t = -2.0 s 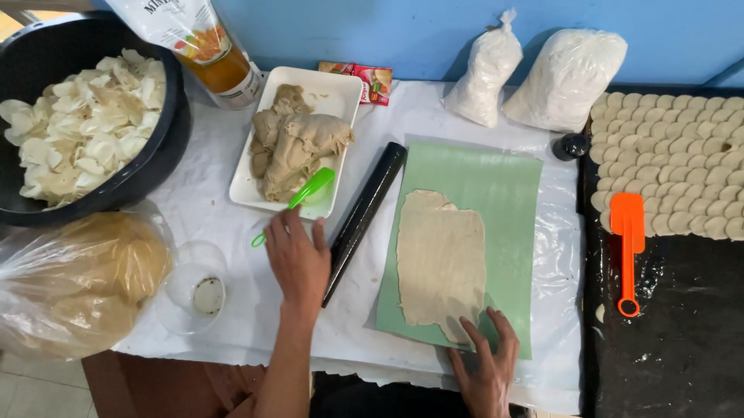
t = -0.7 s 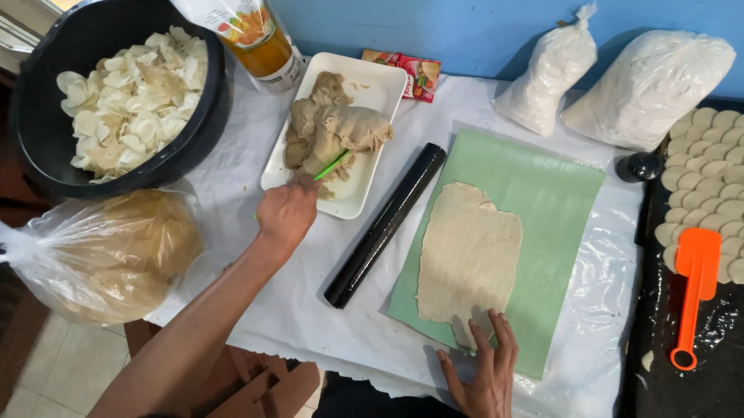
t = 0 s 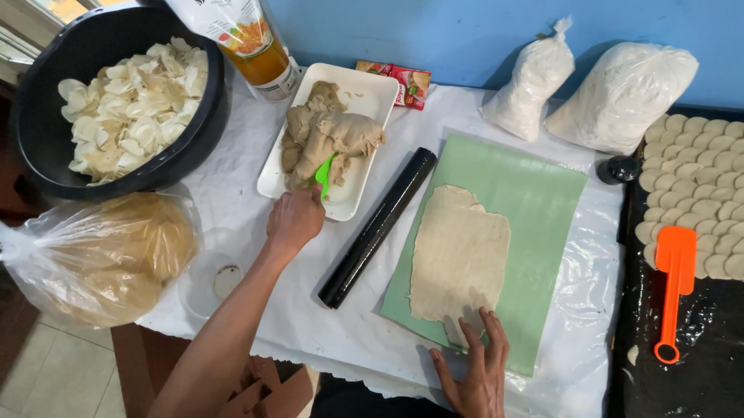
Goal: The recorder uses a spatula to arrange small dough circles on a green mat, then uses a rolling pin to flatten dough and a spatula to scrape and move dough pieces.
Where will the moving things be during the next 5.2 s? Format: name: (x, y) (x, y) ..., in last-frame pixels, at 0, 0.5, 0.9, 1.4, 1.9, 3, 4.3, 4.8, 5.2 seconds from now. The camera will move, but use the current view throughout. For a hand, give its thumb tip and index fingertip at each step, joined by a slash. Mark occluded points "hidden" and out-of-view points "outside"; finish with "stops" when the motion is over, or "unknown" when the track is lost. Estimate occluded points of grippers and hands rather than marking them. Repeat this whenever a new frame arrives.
green plastic spatula: (322, 186) (332, 193) (353, 212) (475, 278) (460, 293) (460, 288) (466, 323) (460, 325) (358, 204)
small piece of dough: hidden (356, 172) (384, 185) (519, 263) (519, 278) (518, 278) (517, 281) (508, 293) (508, 293)
left hand: (319, 188)/(310, 204) (330, 195)/(318, 208) (354, 206)/(347, 224) (454, 304)/(470, 270) (449, 319)/(476, 283) (458, 309)/(490, 286) (448, 353)/(475, 312) (450, 354)/(477, 314) (365, 233)/(372, 204)
right hand: (435, 351)/(464, 320) (440, 348)/(463, 317) (442, 329)/(471, 297) (491, 347)/(542, 328) (490, 339)/(542, 323) (493, 340)/(543, 325) (495, 341)/(545, 324) (495, 342)/(543, 324) (494, 348)/(549, 332)

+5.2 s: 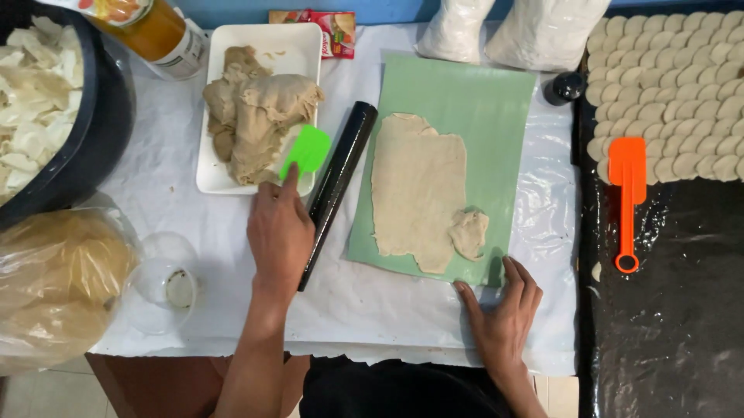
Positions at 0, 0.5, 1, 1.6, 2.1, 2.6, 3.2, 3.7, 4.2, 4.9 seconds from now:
green plastic spatula: (288, 173) (272, 184) stops
black rolling pin: (332, 194) (328, 194) (399, 221) (426, 213) (438, 181) (441, 161) (443, 216) (453, 176) (451, 214) (451, 221)
small piece of dough: (468, 233) (468, 233) (468, 233) (453, 237) (452, 221) (454, 212) (456, 195) (460, 213) (462, 190) (464, 192)
flattened dough sheet: (418, 190) (418, 190) (418, 190) (395, 179) (398, 182) (398, 181) (397, 174) (406, 182) (401, 173) (402, 171)
left hand: (301, 205)/(302, 171) (329, 232)/(305, 218) (378, 246)/(370, 211) (411, 233)/(415, 198) (434, 161)/(414, 120) (437, 185)/(434, 151) (448, 227)/(438, 183) (459, 128)/(438, 86) (449, 229)/(433, 183) (419, 232)/(433, 202)
right hand: (458, 287)/(505, 259) (487, 282)/(512, 257) (505, 244)/(518, 223) (483, 209)/(494, 180) (482, 133)/(498, 104) (514, 91)/(510, 99) (480, 205)/(491, 168) (509, 104)/(524, 87) (492, 209)/(520, 171) (485, 237)/(511, 194)

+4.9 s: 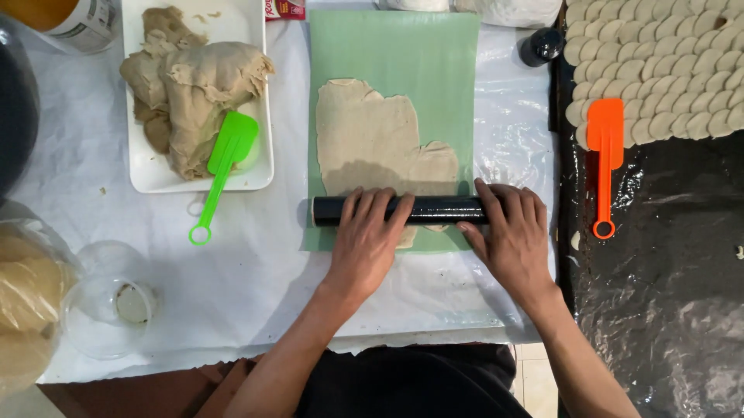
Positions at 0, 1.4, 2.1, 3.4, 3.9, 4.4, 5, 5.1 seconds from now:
black rolling pin: (425, 210) (434, 229) (431, 234) (435, 227) (428, 249) (430, 198) (431, 249) (431, 253)
small piece of dough: (437, 178) (439, 183) (441, 189) (438, 184) (439, 192) (437, 179) (440, 195) (440, 195)
flattened dough sheet: (370, 157) (374, 154) (375, 162) (370, 158) (374, 166) (371, 161) (372, 163) (379, 169)
left hand: (392, 222)/(405, 191) (402, 254)/(408, 217) (415, 245)/(403, 203) (405, 246)/(400, 211) (399, 266)/(400, 233) (414, 167)/(394, 120) (397, 265)/(402, 234) (397, 267)/(404, 241)
right hand: (460, 224)/(484, 178) (476, 245)/(499, 205) (470, 246)/(488, 199) (481, 241)/(504, 203) (475, 267)/(493, 231) (478, 166)/(491, 131) (470, 268)/(488, 231) (483, 275)/(499, 243)

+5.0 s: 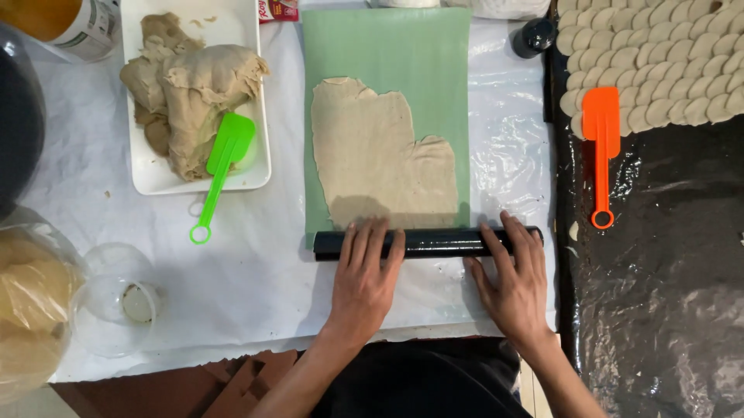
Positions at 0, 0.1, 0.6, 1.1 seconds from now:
black rolling pin: (428, 243) (428, 246) (415, 226) (421, 245)
green mat: (387, 127) (387, 127) (394, 138) (381, 172)
small piece of dough: (435, 185) (435, 185) (435, 185) (432, 220)
flattened dough sheet: (365, 158) (372, 164) (372, 164) (360, 197)
left hand: (394, 259)/(398, 228) (393, 262)/(399, 236) (383, 251)/(380, 217) (394, 263)/(392, 223)
right hand: (469, 260)/(486, 223) (481, 268)/(497, 236) (473, 245)/(477, 226) (477, 263)/(485, 233)

